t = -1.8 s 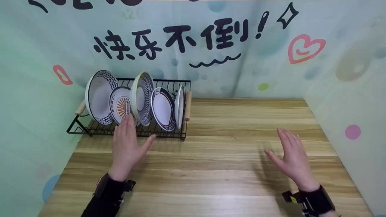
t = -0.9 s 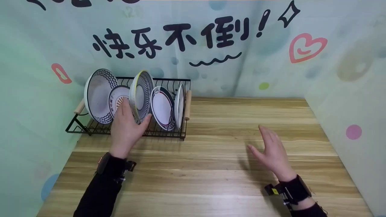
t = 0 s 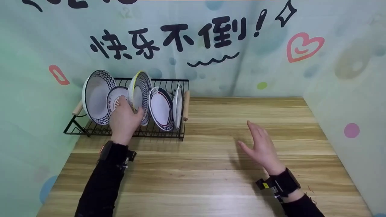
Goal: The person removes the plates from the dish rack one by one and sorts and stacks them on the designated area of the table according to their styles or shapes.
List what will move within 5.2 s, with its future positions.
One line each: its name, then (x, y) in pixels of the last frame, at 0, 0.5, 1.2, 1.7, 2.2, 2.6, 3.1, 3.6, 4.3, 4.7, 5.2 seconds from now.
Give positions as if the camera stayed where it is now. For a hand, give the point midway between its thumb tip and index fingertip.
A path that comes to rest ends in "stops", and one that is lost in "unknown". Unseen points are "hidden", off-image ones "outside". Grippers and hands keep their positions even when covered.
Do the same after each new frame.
yellow-rimmed plate with blue stripes: (140, 97) (140, 97) (139, 97) (137, 99) (130, 92) (128, 87) (131, 82) (159, 92) (195, 114) (208, 124) (212, 130)
left hand: (133, 100) (131, 103) (129, 103) (125, 104) (118, 102) (115, 100) (115, 98) (139, 102) (172, 116) (184, 124) (189, 128)
right hand: (243, 127) (239, 126) (236, 124) (236, 123) (235, 123) (235, 121) (237, 118) (236, 117) (235, 117) (234, 118) (238, 121)

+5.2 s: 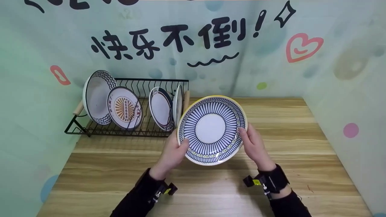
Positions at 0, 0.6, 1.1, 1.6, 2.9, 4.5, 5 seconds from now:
yellow-rimmed plate with blue stripes: (212, 130) (216, 132) (219, 135) (231, 132) (265, 127) hidden (280, 125)
left hand: (189, 127) (194, 128) (193, 131) (184, 132) (143, 129) (120, 123) (120, 123)
right hand: (238, 121) (241, 124) (245, 125) (257, 124) (289, 126) unknown

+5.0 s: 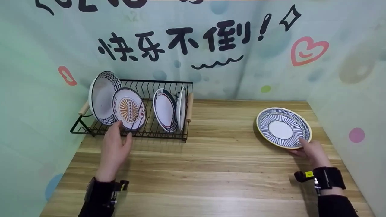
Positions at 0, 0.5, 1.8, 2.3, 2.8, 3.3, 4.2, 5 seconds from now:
left hand: (124, 123) (124, 122) (106, 107) (101, 106) (95, 103) (91, 102) (95, 104) (92, 107)
right hand: (299, 135) (304, 137) (299, 133) (287, 134) (279, 135) (270, 135) (255, 133) (249, 132)

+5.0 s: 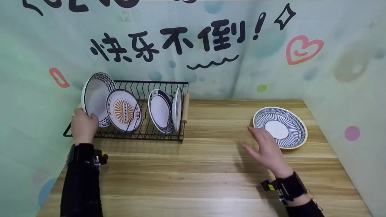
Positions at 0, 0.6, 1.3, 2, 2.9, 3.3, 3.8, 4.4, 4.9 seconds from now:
white deep plate with black zigzag border: (99, 99) (100, 100) (98, 99) (87, 91) (78, 76) (89, 77) (105, 81) (128, 88) (150, 95)
left hand: (86, 109) (86, 109) (86, 110) (71, 104) (63, 94) (73, 96) (88, 97) (113, 102) (130, 106)
right hand: (245, 132) (242, 131) (240, 129) (238, 127) (242, 123) (243, 121) stops

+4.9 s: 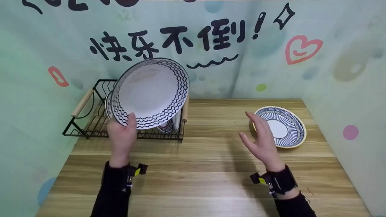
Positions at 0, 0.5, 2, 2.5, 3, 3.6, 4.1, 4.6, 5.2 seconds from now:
white deep plate with black zigzag border: (150, 93) (172, 99) (210, 117) (215, 122) (216, 123) (217, 125) (219, 125) (222, 126) (232, 126)
left hand: (130, 105) (149, 108) (188, 123) (192, 125) (193, 126) (196, 127) (197, 126) (198, 125) (190, 125)
right hand: (242, 119) (241, 118) (237, 121) (240, 120) (243, 121) (245, 120) (246, 119) (250, 119) (258, 120)

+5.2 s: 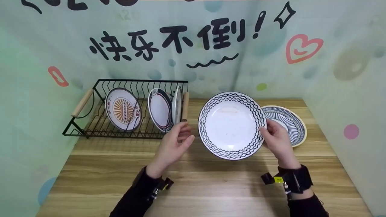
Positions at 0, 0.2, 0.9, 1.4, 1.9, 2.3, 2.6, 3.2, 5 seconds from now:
white deep plate with black zigzag border: (232, 125) (235, 125) (245, 126) (251, 127) (260, 126) (266, 127) (271, 126) (278, 125) (282, 125)
left hand: (190, 124) (186, 124) (172, 121) (163, 122) (152, 123) (143, 125) (134, 125) (121, 126) (121, 114)
right hand: (258, 120) (261, 120) (271, 121) (277, 123) (286, 126) (292, 127) (296, 128) (302, 130) (302, 129)

